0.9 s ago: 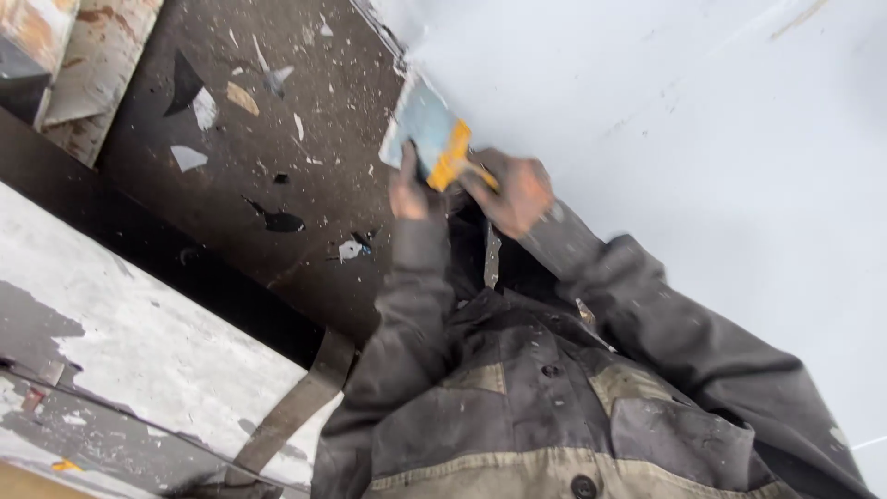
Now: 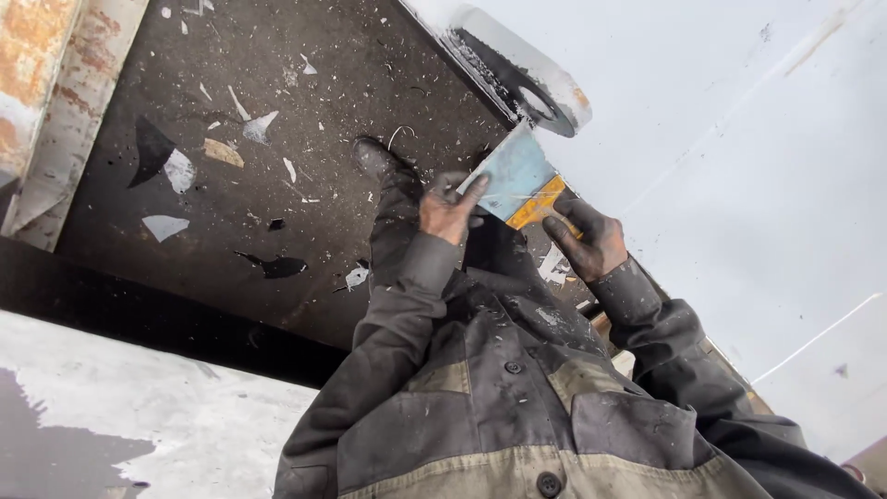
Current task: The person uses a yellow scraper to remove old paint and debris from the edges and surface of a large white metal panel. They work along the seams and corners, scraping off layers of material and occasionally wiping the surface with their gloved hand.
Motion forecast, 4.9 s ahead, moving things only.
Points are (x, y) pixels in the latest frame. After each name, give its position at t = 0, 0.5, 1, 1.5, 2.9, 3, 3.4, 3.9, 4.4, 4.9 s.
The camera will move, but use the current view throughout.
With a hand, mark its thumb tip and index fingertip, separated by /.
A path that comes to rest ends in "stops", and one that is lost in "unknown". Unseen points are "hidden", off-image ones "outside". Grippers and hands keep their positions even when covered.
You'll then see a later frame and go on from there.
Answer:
wide scraper with yellow handle: (524, 187) (483, 133) (461, 91) (440, 50) outside outside outside outside hidden hidden
left hand: (481, 178)/(464, 177) (441, 130)/(432, 138) (411, 83)/(408, 95) (387, 14)/(381, 30) outside outside outside outside unknown
right hand: (547, 217)/(555, 209) (511, 176)/(519, 164) (496, 114)/(495, 117) (472, 88)/(471, 93) outside outside outside outside unknown

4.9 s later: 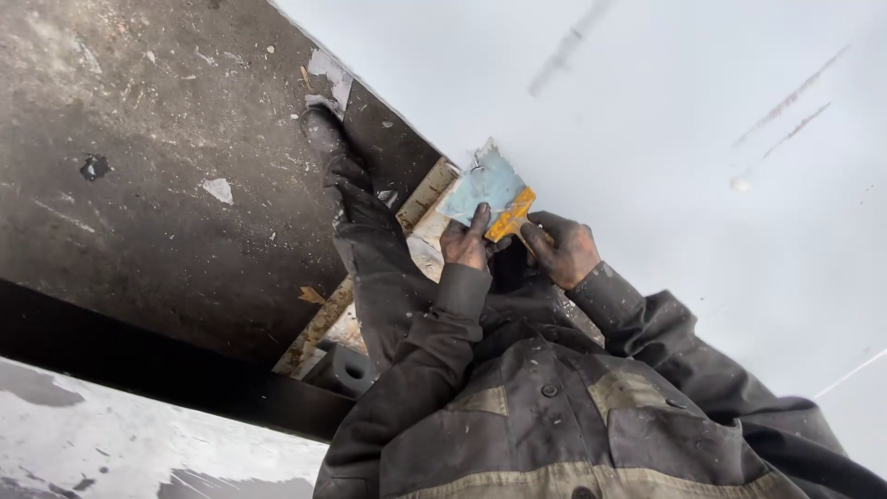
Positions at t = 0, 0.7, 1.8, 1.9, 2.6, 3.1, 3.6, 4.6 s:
wide scraper with yellow handle: (495, 198) (215, 31) (216, 13) (304, 49) outside outside outside outside
left hand: (481, 210)/(479, 226) (225, 68)/(258, 95) (225, 63)/(230, 75) (295, 75)/(310, 94) outside outside outside outside
right hand: (525, 230)/(528, 220) (189, 41)/(227, 36) (200, 47)/(233, 28) (289, 59)/(319, 60) outside outside outside outside

